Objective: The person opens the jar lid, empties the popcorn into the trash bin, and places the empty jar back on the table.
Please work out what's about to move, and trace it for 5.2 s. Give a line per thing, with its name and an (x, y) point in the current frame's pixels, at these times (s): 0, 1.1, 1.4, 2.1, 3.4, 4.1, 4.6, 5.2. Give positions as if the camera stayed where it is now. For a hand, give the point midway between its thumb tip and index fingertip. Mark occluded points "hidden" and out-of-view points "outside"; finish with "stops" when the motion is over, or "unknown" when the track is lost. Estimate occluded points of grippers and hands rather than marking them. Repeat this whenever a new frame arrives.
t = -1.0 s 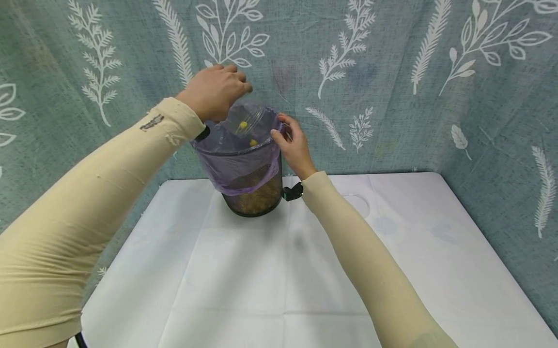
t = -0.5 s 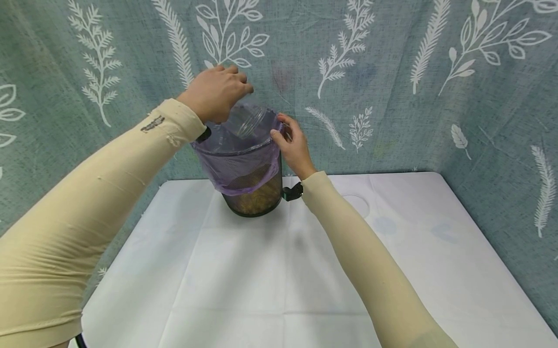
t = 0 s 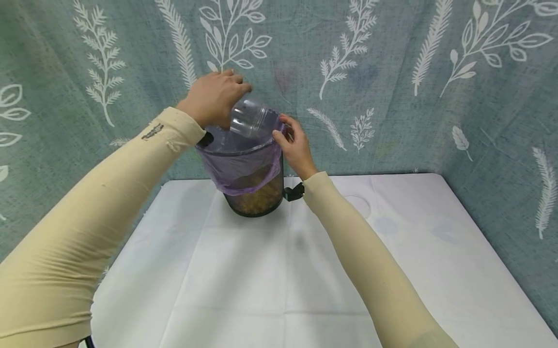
clear plastic jar: (250, 117) (243, 94) (236, 92) (232, 101) (257, 147) (288, 227) (302, 258) (303, 265)
left hand: (229, 110) (227, 93) (223, 94) (215, 103) (243, 154) (274, 233) (285, 260) (288, 271)

